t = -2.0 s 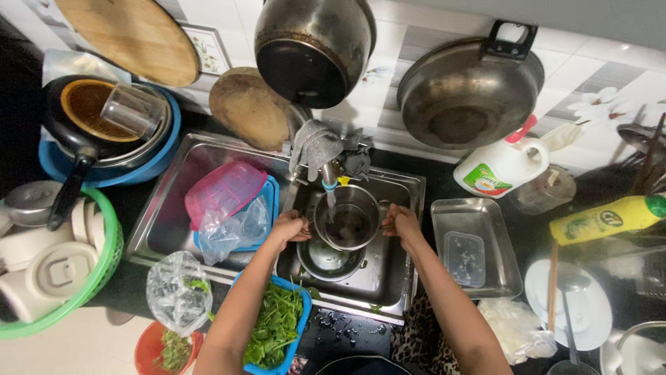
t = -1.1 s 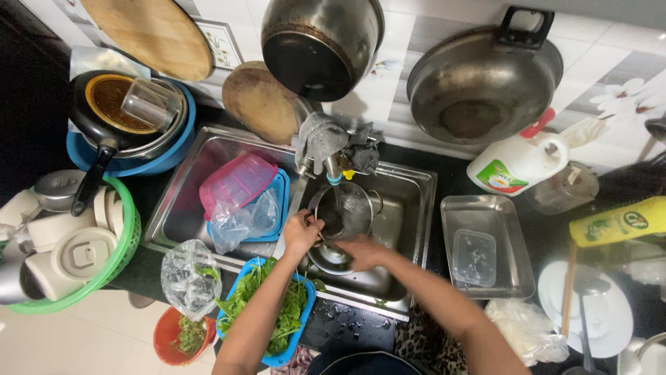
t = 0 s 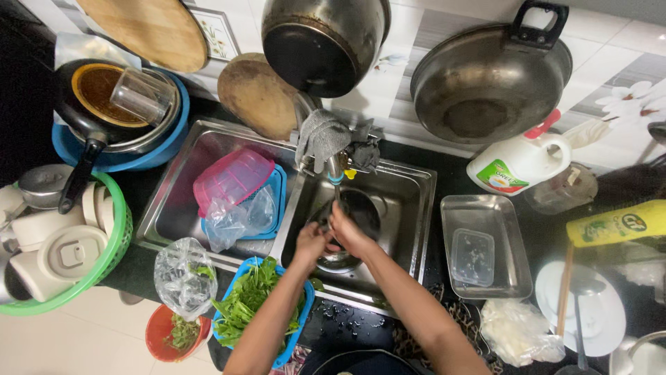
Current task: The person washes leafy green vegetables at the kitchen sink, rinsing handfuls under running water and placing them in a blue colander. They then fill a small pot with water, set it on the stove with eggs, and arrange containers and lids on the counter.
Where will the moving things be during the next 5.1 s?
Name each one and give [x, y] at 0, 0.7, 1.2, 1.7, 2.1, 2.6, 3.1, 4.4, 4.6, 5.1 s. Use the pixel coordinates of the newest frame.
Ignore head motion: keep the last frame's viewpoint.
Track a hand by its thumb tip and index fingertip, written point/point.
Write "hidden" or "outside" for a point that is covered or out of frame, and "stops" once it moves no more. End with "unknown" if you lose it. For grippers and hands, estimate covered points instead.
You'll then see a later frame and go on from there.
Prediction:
small steel two-handled pot: [356, 215] [351, 222] [349, 223] [354, 225] [349, 250] [365, 240] [339, 221] [356, 235] [359, 242] [393, 265]
left hand: [335, 228]/[328, 226] [326, 228]/[317, 231] [321, 226]/[316, 224] [319, 163]/[324, 165] [325, 161]/[325, 165] [321, 173]/[317, 160] [308, 187]/[314, 167] [314, 209]/[312, 193] [321, 242]/[321, 222] [395, 258]/[398, 223]
right hand: [332, 191]/[325, 214] [346, 253]/[344, 247] [355, 259]/[347, 254] [362, 270]/[359, 259] [354, 265]/[353, 258] [381, 241]/[379, 230] [359, 264]/[348, 251] [353, 270]/[352, 266] [368, 254]/[369, 246] [417, 247]/[406, 247]

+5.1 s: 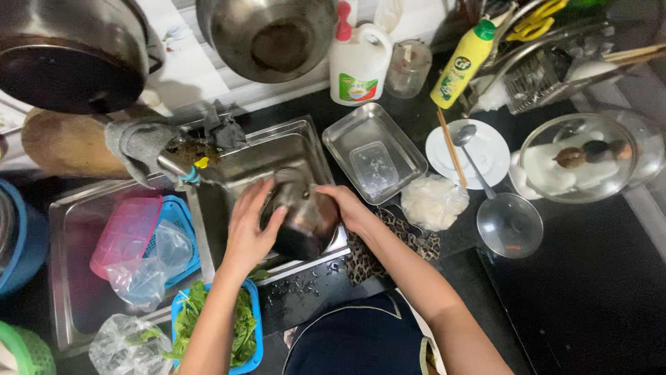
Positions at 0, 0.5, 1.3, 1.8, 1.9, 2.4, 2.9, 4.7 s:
small steel two-handled pot: [301, 217] [308, 247] [319, 230] [328, 226] [324, 222] [365, 242] [509, 296] [634, 288]
leopard-print cloth: [393, 242] [393, 242] [333, 238] [350, 263] [353, 270] [383, 245] [376, 228] [376, 228]
left hand: [285, 210]/[268, 180] [290, 231]/[282, 234] [306, 247]/[306, 240] [313, 248]/[307, 246] [307, 246]/[301, 243] [344, 264]/[337, 259] [434, 331]/[467, 301] [399, 226]/[386, 229]
right hand: [320, 188]/[313, 194] [338, 215]/[338, 204] [333, 217]/[336, 202] [344, 229]/[333, 226] [350, 231]/[341, 229] [398, 254]/[401, 242] [496, 325]/[489, 308] outside

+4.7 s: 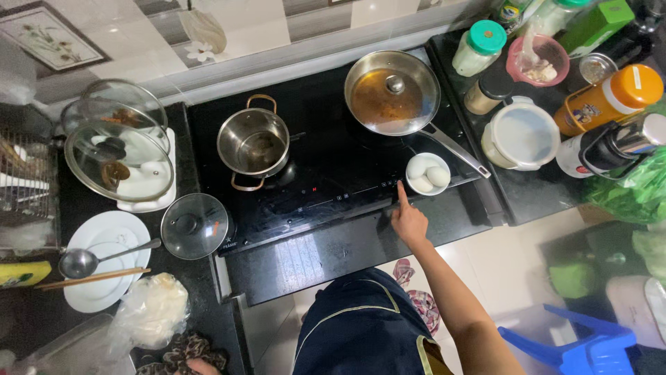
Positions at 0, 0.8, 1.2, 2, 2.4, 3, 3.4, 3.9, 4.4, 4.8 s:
small glass lid with black knob: [195, 225] [195, 225] [195, 225] [195, 225] [195, 225] [195, 225] [196, 225] [188, 247] [194, 243] [194, 243]
left hand: [181, 347]/[187, 357] [185, 353]/[188, 369] [187, 359]/[188, 370] [193, 357]/[190, 369] [190, 356]/[188, 368] [195, 355]/[195, 366] [198, 354]/[198, 364] stops
right hand: [397, 211]/[401, 180] [396, 212]/[398, 179] [395, 216]/[398, 179] [337, 232]/[321, 200] [330, 265]/[312, 236] [276, 264]/[264, 256] [200, 241]/[182, 203] [176, 248]/[162, 228] [144, 252]/[137, 245] [145, 245]/[144, 235]

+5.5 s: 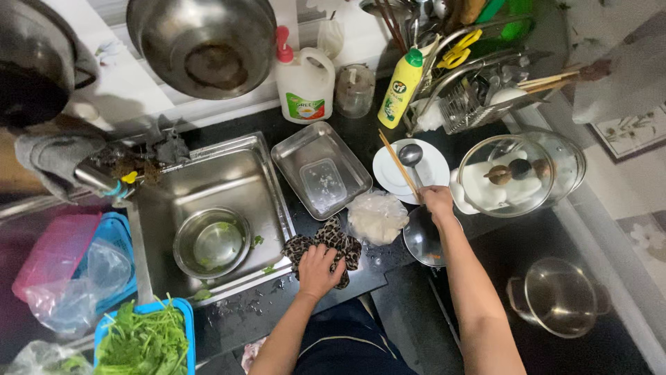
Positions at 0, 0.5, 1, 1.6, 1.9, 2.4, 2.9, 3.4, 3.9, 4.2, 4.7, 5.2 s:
left hand: [343, 260]/[335, 255] [347, 274]/[338, 247] [351, 270]/[333, 243] [341, 254]/[334, 235] [345, 252]/[341, 234] [341, 259]/[339, 242] [334, 266]/[333, 256] [329, 263]/[330, 255] [346, 223]/[347, 216] [367, 199]/[368, 190] [378, 178]/[366, 159] [381, 174]/[382, 169]
right hand: [421, 187]/[417, 188] [413, 187]/[414, 181] [416, 189]/[417, 182] [416, 187]/[417, 180] [439, 190]/[438, 187] [438, 195]/[441, 195] [431, 182]/[434, 194] [429, 186]/[433, 191] [432, 187]/[439, 195] [434, 189]/[443, 198] [436, 198]/[443, 207] [445, 195]/[443, 197]

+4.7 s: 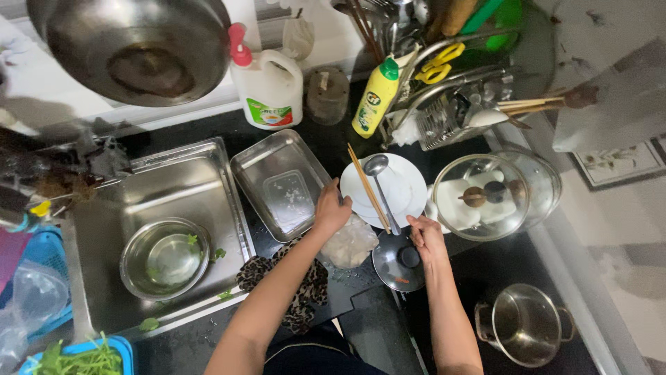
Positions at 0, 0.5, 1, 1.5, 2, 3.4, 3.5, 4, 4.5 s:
white plate: [383, 191] [387, 186] [290, 204] [181, 262] [142, 270] [90, 283] [87, 281] [166, 234] [173, 231]
steel ladle: [380, 190] [384, 187] [303, 201] [197, 260] [164, 270] [115, 282] [113, 280] [186, 230] [189, 227]
wooden chopsticks: [368, 189] [371, 185] [281, 214] [184, 282] [154, 291] [106, 306] [101, 306] [179, 252] [183, 248]
steel mixing bowl: [165, 258] [165, 258] [165, 258] [165, 258] hidden [258, 198] [263, 195] [286, 189] [259, 227]
left hand: [349, 194]/[337, 173] [351, 192]/[353, 184] [266, 238]/[270, 220] [180, 301]/[178, 284] [145, 313]/[142, 298] [94, 328]/[86, 310] [93, 325]/[84, 308] [175, 259]/[166, 251] [176, 249]/[169, 244]
right hand: [409, 215]/[416, 225] [417, 217]/[416, 218] [336, 207]/[337, 211] [239, 200]/[235, 198] [184, 235]/[190, 243] [282, 210]/[283, 210] [290, 207]/[291, 206] [313, 201]/[315, 199] [281, 226]/[282, 223]

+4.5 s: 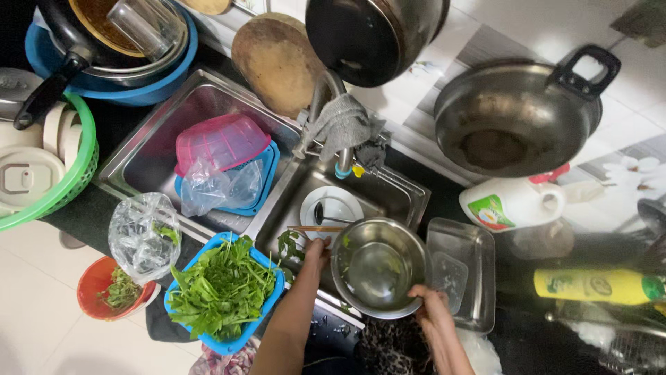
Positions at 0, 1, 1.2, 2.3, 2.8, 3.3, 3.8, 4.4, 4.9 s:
steel ladle: [331, 218] [344, 192] [349, 194] stops
wooden chopsticks: [317, 229] [341, 200] stops
steel mixing bowl: [380, 268] [376, 248] [378, 239] [426, 228] [508, 282] [524, 311] [526, 310] [535, 314] [535, 314]
left hand: [328, 233]/[323, 223] [332, 214]/[334, 221] [340, 222]/[339, 228] [342, 247]/[341, 248] [313, 261]/[303, 250] [301, 267]/[298, 261] [301, 266]/[299, 261] [318, 282]/[322, 276] [333, 276]/[335, 275]
right hand: [411, 292]/[414, 289] [404, 260]/[408, 248] [404, 250]/[409, 233] [446, 263]/[441, 238] [516, 321]/[531, 310] [517, 342]/[527, 341] [522, 337]/[525, 334] outside [463, 365]/[460, 355]

